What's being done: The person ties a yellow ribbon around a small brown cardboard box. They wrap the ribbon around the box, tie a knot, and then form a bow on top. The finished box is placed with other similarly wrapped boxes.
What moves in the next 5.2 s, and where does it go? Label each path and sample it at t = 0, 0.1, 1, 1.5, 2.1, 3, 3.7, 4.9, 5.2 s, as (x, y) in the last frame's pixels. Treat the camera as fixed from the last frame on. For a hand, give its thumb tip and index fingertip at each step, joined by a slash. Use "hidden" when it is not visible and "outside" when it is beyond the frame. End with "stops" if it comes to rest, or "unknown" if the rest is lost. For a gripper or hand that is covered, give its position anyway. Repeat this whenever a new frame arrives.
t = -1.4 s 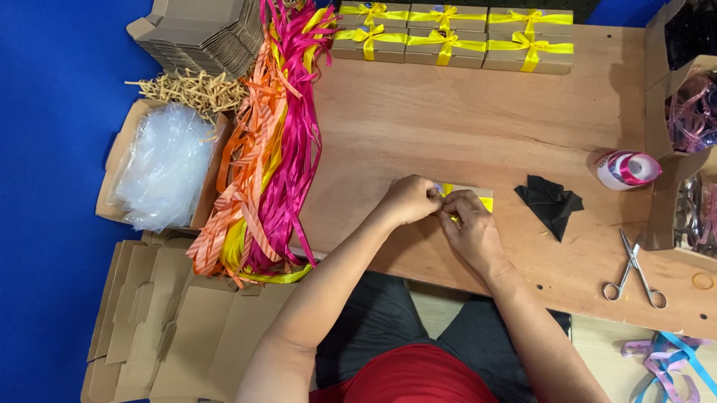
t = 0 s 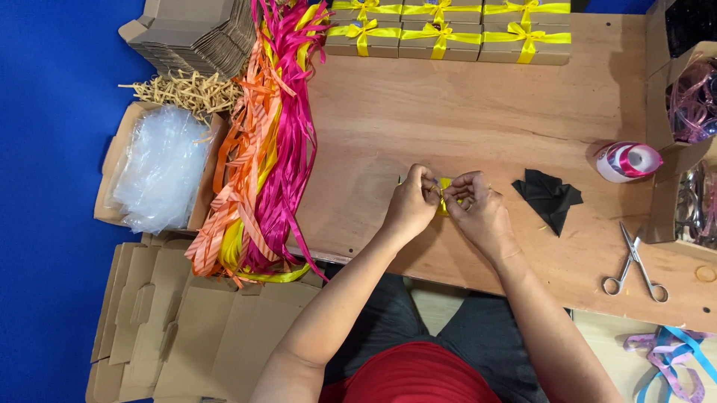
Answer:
left hand: (435, 194)/(430, 179) (435, 193)/(430, 178) (437, 195)/(432, 183) (439, 195)/(434, 182) (440, 196)/(436, 185) (440, 191)/(444, 186) stops
right hand: (448, 198)/(456, 186) (448, 199)/(456, 186) (446, 201)/(444, 184) (454, 199)/(446, 180) (449, 200)/(440, 176) (457, 198)/(447, 180) (456, 197)/(447, 179) (451, 205)/(462, 188) (444, 199)/(453, 189)

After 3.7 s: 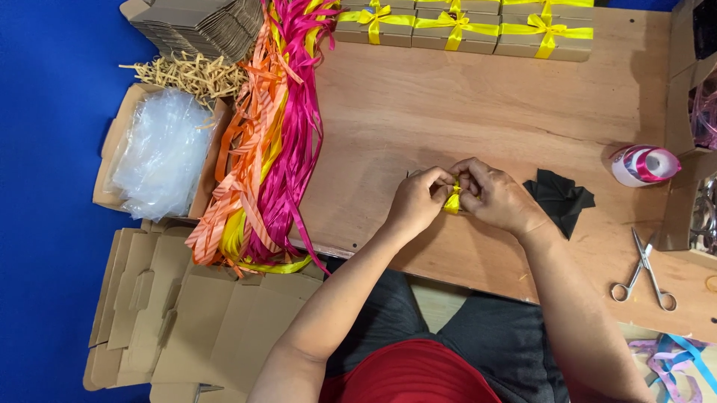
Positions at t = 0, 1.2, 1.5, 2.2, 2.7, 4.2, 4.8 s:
left hand: (448, 190)/(453, 182) (446, 188)/(451, 180) (445, 188)/(452, 179) (442, 196)/(446, 191) (445, 199)/(443, 197) stops
right hand: (465, 196)/(457, 176) (458, 203)/(471, 186) (451, 197)/(461, 187) (465, 173)/(464, 173) (446, 181)/(441, 174) (448, 206)/(451, 203) (450, 201)/(453, 185)

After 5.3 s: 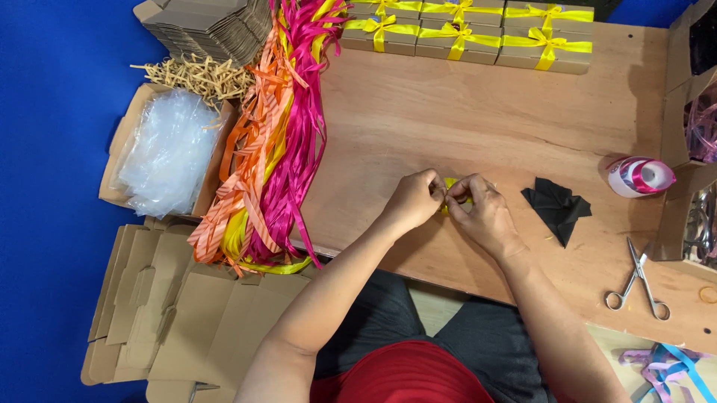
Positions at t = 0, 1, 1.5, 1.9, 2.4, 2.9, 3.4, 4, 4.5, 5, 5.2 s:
yellow satin ribbon: (447, 194) (449, 201) (450, 199) (450, 200) (450, 199) (449, 190) (448, 192) (461, 188) (464, 198) (445, 221) (445, 223)
left hand: (441, 194)/(444, 192) (445, 197)/(441, 183) (445, 196)/(442, 184) (444, 193)/(442, 182) (444, 189)/(441, 182) (442, 196)/(442, 188) (434, 202)/(432, 184) (433, 203)/(430, 191) (399, 182)/(397, 185) (389, 181)/(383, 174) (382, 180)/(376, 171)
right hand: (450, 202)/(457, 194) (454, 203)/(452, 186) (460, 200)/(454, 186) (458, 196)/(452, 188) (456, 195)/(456, 188) (458, 194)/(457, 168) (461, 206)/(469, 187) (487, 189)/(492, 192) (527, 185)/(527, 181) (523, 187)/(538, 179) (531, 188)/(544, 181)

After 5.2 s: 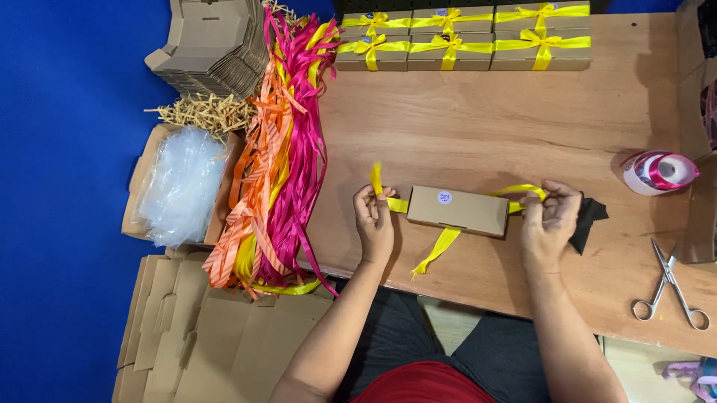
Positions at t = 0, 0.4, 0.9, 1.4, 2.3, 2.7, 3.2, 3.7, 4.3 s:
yellow satin ribbon: (448, 235) (526, 193) (552, 202) (598, 222) (610, 221) (608, 226) (581, 246) (495, 217) (487, 214)
left hand: (381, 196)/(375, 188) (416, 205)/(394, 181) (432, 207)/(410, 177) (405, 194)/(398, 175) (414, 178)/(424, 174) (433, 186)/(438, 185) (444, 198)/(448, 195) (446, 206)/(454, 200) (452, 209)/(449, 205)
right hand: (535, 192)/(549, 184) (546, 194)/(557, 181) (610, 193)/(629, 183) outside (520, 213)/(529, 207) (512, 214)/(522, 211) (489, 217)/(498, 196) (467, 215)/(475, 188) (471, 211)/(477, 206)

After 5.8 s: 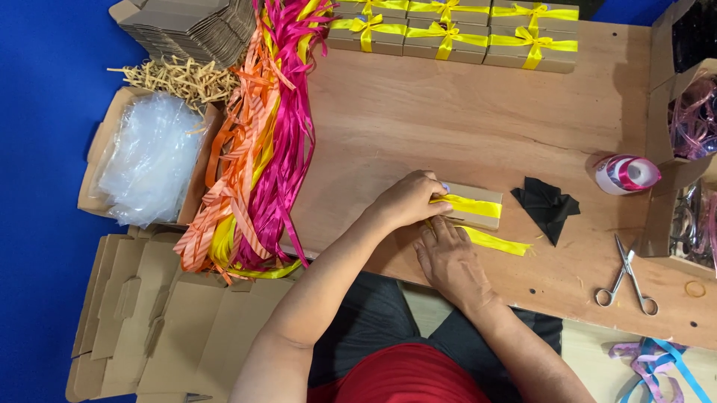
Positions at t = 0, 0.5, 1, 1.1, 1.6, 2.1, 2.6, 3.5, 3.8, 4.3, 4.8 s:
yellow satin ribbon: (465, 209) (452, 212) (446, 212) (445, 213) (437, 211) (431, 206) (437, 183) (448, 174) (448, 178) (448, 176) (451, 188)
left hand: (448, 208)/(444, 199) (439, 203)/(434, 205) (437, 195)/(436, 194) (438, 193)/(436, 194) (441, 185)/(440, 188) (446, 182)/(446, 185) (465, 131)/(471, 122) (432, 214)/(448, 202) (443, 219)/(449, 205) (450, 216)/(451, 206) (445, 218)/(447, 212)
right hand: (414, 244)/(421, 229) (458, 199)/(467, 188) (459, 205)/(467, 207) (458, 207)/(466, 211) (448, 211)/(454, 214) (442, 212)/(444, 216) (445, 211)/(445, 215) (443, 213)/(444, 214) (445, 217)/(444, 216) (444, 180)/(454, 176) (455, 177)/(458, 179)

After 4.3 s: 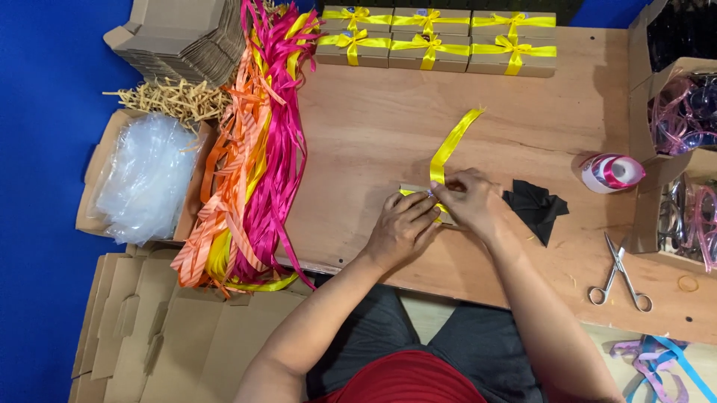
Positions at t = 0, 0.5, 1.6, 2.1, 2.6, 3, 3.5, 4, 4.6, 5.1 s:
small brown cardboard box: (445, 207) (444, 206) (449, 217) (470, 219) (456, 190) (444, 215) stops
yellow satin ribbon: (438, 182) (442, 194) (450, 202) (454, 209) (441, 196) (437, 217) (446, 220) (445, 216) stops
left hand: (441, 222)/(442, 211) (437, 224)/(439, 218) (432, 232)/(438, 226) (438, 237)/(450, 228) (432, 213)/(438, 204) (426, 231)/(432, 224) (433, 234)/(434, 228) (433, 223)/(426, 229) (432, 223)/(430, 222) (431, 218)/(427, 224)
right hand: (435, 187)/(444, 182) (446, 183)/(449, 185) (459, 182)/(467, 174) (460, 191)/(469, 168) (446, 232)/(430, 245) (437, 250)/(442, 256) (459, 225)/(454, 223) (454, 213)/(453, 202) (458, 213)/(453, 206) (454, 214)/(453, 212)

